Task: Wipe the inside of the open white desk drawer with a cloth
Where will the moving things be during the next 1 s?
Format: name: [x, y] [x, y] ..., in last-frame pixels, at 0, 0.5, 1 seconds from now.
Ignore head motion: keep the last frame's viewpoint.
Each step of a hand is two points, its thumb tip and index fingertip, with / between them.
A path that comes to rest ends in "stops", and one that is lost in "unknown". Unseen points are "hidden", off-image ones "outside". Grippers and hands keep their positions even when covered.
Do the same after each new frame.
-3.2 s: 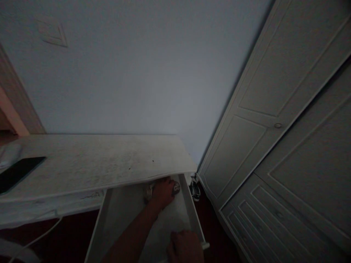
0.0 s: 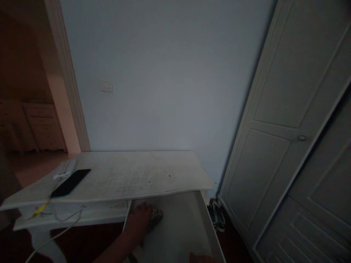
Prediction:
patterned cloth: [153, 218] [174, 208] [184, 241]
left hand: [146, 230]/[152, 209] [181, 217]/[184, 202] [193, 250]/[196, 241]

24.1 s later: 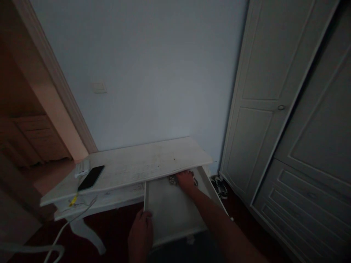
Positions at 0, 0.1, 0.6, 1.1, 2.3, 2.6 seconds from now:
patterned cloth: [180, 180] [188, 177] [194, 200] [173, 222] [168, 192] [191, 181]
left hand: [146, 218]/[152, 217] [146, 217]/[152, 217] [147, 216]/[152, 217] [148, 216]/[153, 215] [147, 216]/[145, 202] [147, 215]/[145, 203]
right hand: [179, 177]/[174, 173] [185, 175]/[181, 171] [195, 205]/[189, 192] [179, 230]/[173, 221] [167, 182]/[169, 179] [192, 179]/[192, 177]

